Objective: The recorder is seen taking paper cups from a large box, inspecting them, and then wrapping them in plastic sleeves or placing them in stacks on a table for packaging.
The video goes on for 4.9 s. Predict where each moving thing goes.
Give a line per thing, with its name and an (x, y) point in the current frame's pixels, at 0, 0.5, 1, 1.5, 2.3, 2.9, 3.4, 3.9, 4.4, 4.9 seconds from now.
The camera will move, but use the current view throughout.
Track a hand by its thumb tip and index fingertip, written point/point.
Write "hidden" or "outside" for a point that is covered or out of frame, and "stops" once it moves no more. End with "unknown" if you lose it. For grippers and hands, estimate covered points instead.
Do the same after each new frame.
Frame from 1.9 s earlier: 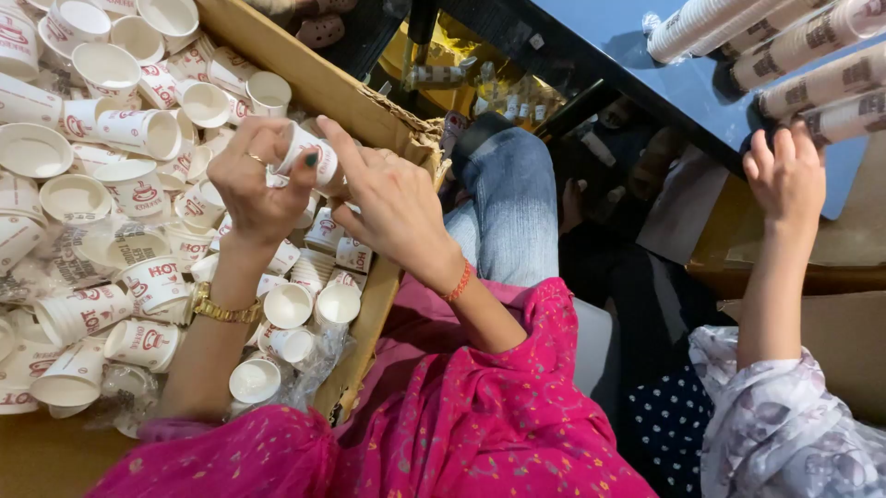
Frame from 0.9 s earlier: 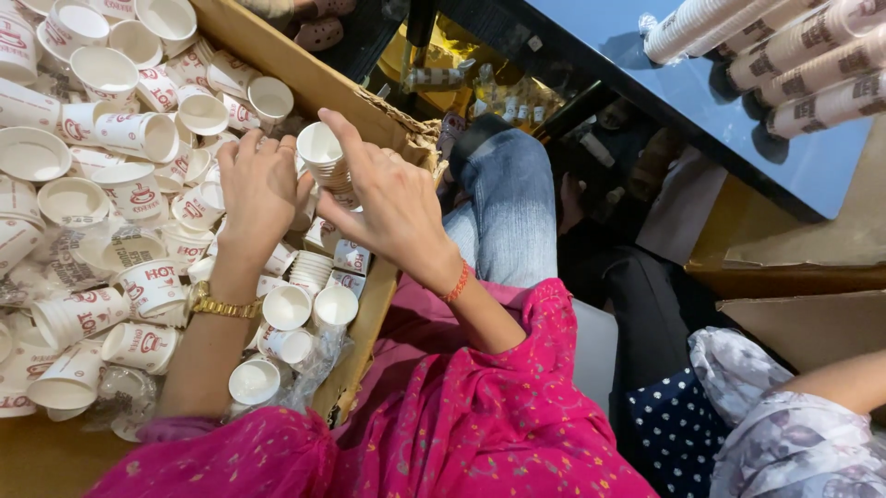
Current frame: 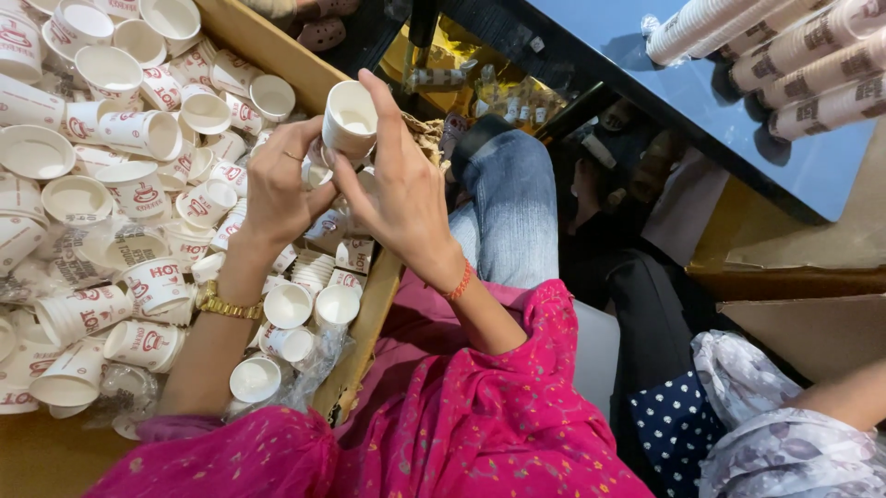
stack of nested paper cups: (350, 120) (340, 128) (350, 124) (351, 121) (331, 142) (345, 137) (352, 125) (353, 122) (347, 126) (348, 128)
small white printed paper cup: hidden hidden (266, 146) (292, 148) hidden hidden hidden hidden hidden hidden
small white printed paper cup: hidden hidden hidden hidden hidden (290, 160) (301, 126) (326, 152) hidden hidden
left hand: (339, 163)/(325, 120) (351, 163)/(304, 106) (340, 188)/(313, 146) (316, 133)/(297, 130) (260, 123)/(335, 116) (335, 204)/(334, 168) (270, 114)/(306, 113) (330, 152)/(340, 135) (331, 183)/(323, 165) (308, 177)/(314, 141)
right hand: (334, 154)/(373, 70) (318, 170)/(372, 80) (331, 162)/(386, 77) (331, 160)/(384, 75) (311, 189)/(350, 92) (327, 175)/(368, 86) (333, 165)/(384, 81) (325, 158)/(390, 72) (332, 168)/(373, 77) (326, 166)/(375, 78)

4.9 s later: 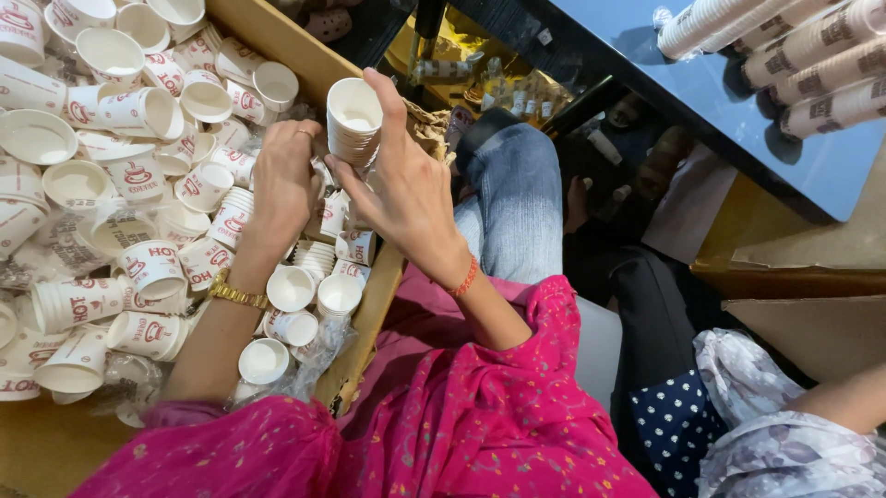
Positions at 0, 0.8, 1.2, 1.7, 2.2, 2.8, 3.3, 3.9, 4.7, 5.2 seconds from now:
stack of nested paper cups: (354, 120) (352, 120) (355, 118) (349, 132) (352, 133) (367, 121) (362, 118) (366, 123) (344, 149) (348, 146)
small white printed paper cup: (298, 143) (319, 138) hidden hidden hidden hidden hidden hidden hidden hidden
small white printed paper cup: hidden hidden hidden hidden (320, 171) (291, 131) hidden hidden hidden hidden
left hand: (312, 170)/(318, 134) (323, 138)/(316, 143) (294, 112)/(323, 145) (320, 153)/(299, 154) (341, 182)/(316, 158) (272, 121)/(288, 110) (298, 120)/(370, 141) (330, 140)/(317, 135) (310, 135)/(341, 134) (342, 161)/(338, 142)
right hand: (331, 159)/(383, 70) (333, 162)/(382, 73) (327, 153)/(395, 67) (324, 168)/(377, 76) (326, 168)/(379, 77) (336, 155)/(403, 72) (326, 158)/(402, 70) (334, 157)/(404, 75) (330, 186)/(363, 95) (331, 187)/(367, 96)

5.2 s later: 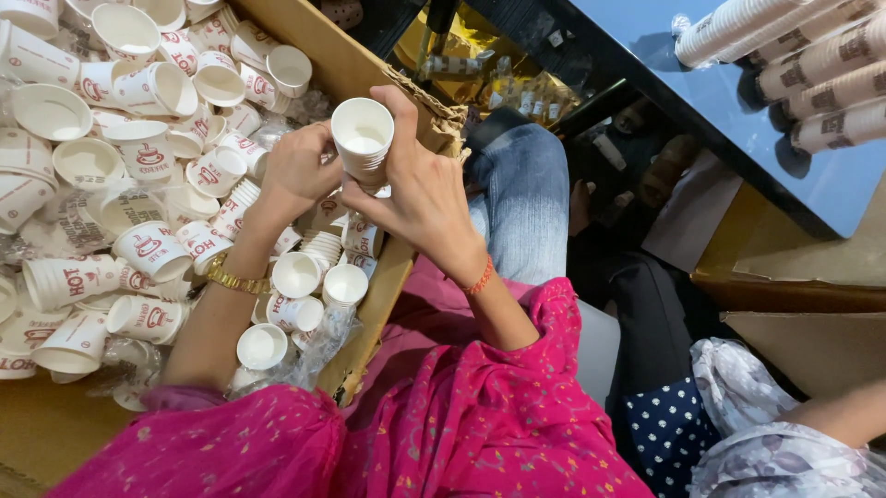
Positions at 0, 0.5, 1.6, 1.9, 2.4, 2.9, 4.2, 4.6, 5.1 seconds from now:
stack of nested paper cups: (363, 138) (367, 138) (384, 127) (374, 133) (364, 129) (363, 132) (382, 127) (382, 127) (365, 127)
small white printed paper cup: hidden (341, 172) (341, 154) (340, 156) hidden hidden hidden hidden hidden
left hand: (353, 153)/(349, 134) (359, 189)/(368, 143) (346, 167)/(354, 116) (346, 168)/(356, 105) (349, 186)/(346, 144) (334, 165)/(321, 127) (361, 147)/(335, 140) (376, 160)/(359, 115) (378, 167)/(341, 89)
right hand: (343, 179)/(384, 88) (348, 179)/(387, 89) (348, 159)/(419, 86) (343, 171)/(399, 91) (348, 168)/(386, 96) (350, 169)/(386, 98) (357, 157)/(405, 89) (356, 154)/(405, 87) (342, 169)/(387, 100)

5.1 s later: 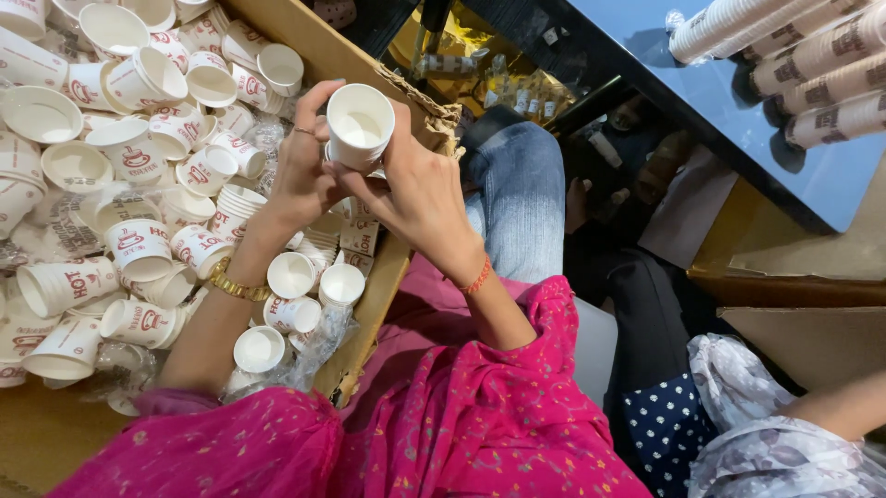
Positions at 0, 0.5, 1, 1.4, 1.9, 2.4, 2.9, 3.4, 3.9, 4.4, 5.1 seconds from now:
stack of nested paper cups: (359, 127) (349, 120) (363, 116) (361, 116) (355, 117) (340, 137) (340, 144) (340, 149) stops
small white printed paper cup: hidden hidden hidden (288, 111) (258, 74) (285, 115) (296, 120) (307, 106) (290, 117) (299, 119) (278, 120)
left hand: (373, 167)/(334, 89) (376, 165)/(313, 78) (353, 200)/(345, 163) (315, 124)/(281, 85) (238, 79)/(222, 58) (325, 119)/(260, 77) (310, 116)/(278, 82) (306, 111)/(266, 70) (289, 132)/(287, 82) (300, 136)/(297, 97) (278, 106)/(224, 91)
right hand: (336, 170)/(381, 100) (337, 168)/(381, 113) (346, 163)/(390, 94) (342, 167)/(388, 95) (344, 163)/(381, 104) (357, 186)/(366, 125) (354, 194)/(361, 120) (355, 196)/(362, 128) stops

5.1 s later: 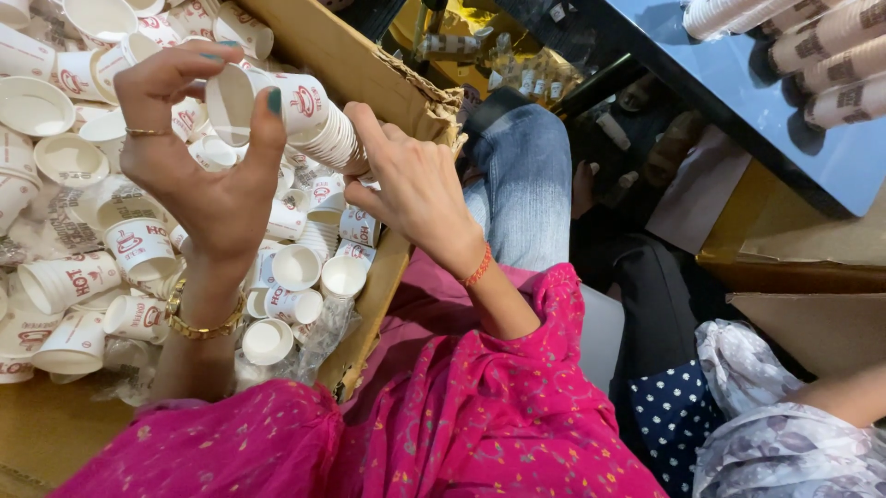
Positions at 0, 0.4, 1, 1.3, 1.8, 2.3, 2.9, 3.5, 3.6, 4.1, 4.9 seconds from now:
stack of nested paper cups: (334, 138) (326, 134) (353, 96) (357, 94) (342, 106) (320, 88) (310, 81) (292, 65) (328, 68) (622, 22) (647, 49)
small white printed paper cup: (270, 105) (238, 104) (248, 84) hidden hidden hidden hidden hidden hidden hidden hidden
left hand: (270, 90)/(212, 74) (294, 94)/(233, 69) (292, 87)/(230, 31) (335, 142)/(312, 36) (369, 146)/(325, 67) (364, 150)/(257, 71) (365, 150)/(281, 82) (358, 176)/(218, 78) (359, 182)/(264, 74) (298, 147)/(303, 105) (321, 134)/(306, 113)
right hand: (349, 189)/(358, 112) (350, 190)/(353, 114) (342, 149)/(385, 76) (342, 151)/(397, 77) (335, 161)/(362, 99) (322, 157)/(353, 81) (314, 163)/(359, 63) (350, 163)/(368, 77) (349, 151)/(377, 74) (518, 105)/(552, 63) (629, 102)/(639, 103)

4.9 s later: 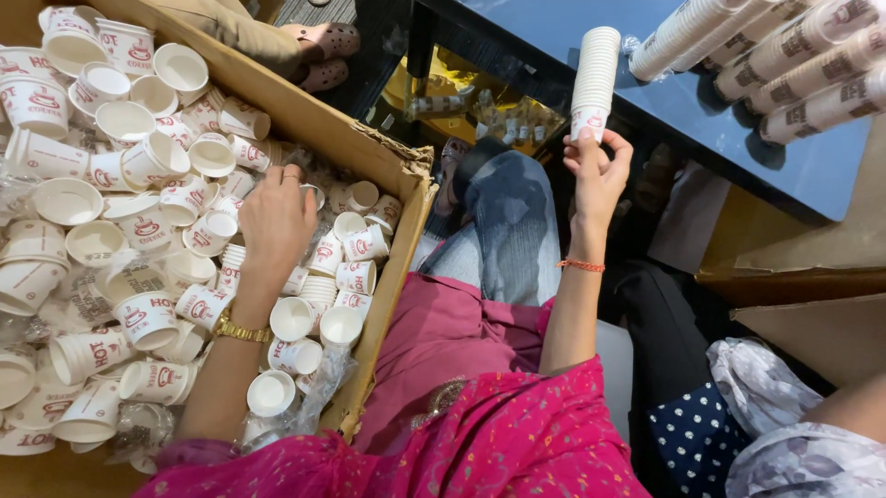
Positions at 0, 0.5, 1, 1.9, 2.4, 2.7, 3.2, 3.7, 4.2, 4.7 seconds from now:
stack of nested paper cups: (594, 86) (614, 33) (567, 25) (576, 21) stops
small white printed paper cup: (310, 198) (307, 196) (306, 196) (336, 187) (347, 194) (351, 194) (348, 192) (348, 191) (347, 191) (339, 187)
small white printed paper cup: hidden hidden hidden hidden hidden hidden hidden hidden (222, 149) (300, 169)
left hand: (311, 193)/(295, 177) (309, 192)/(291, 177) (300, 189)/(296, 180) (310, 176)/(313, 169) (328, 194)/(314, 176) (315, 217)/(308, 184) (291, 215)/(291, 196) (278, 183)/(250, 149) (269, 188)/(252, 144) (276, 164)/(279, 150)
right hand: (587, 133)/(597, 131) (650, 25)/(677, 31) (583, 1)/(608, 8) (349, 195)/(339, 140) (347, 211)/(344, 170) (351, 213)/(348, 176) (346, 211)/(349, 174) (347, 210)/(351, 173) (345, 210)/(351, 172) (339, 200)/(353, 161)

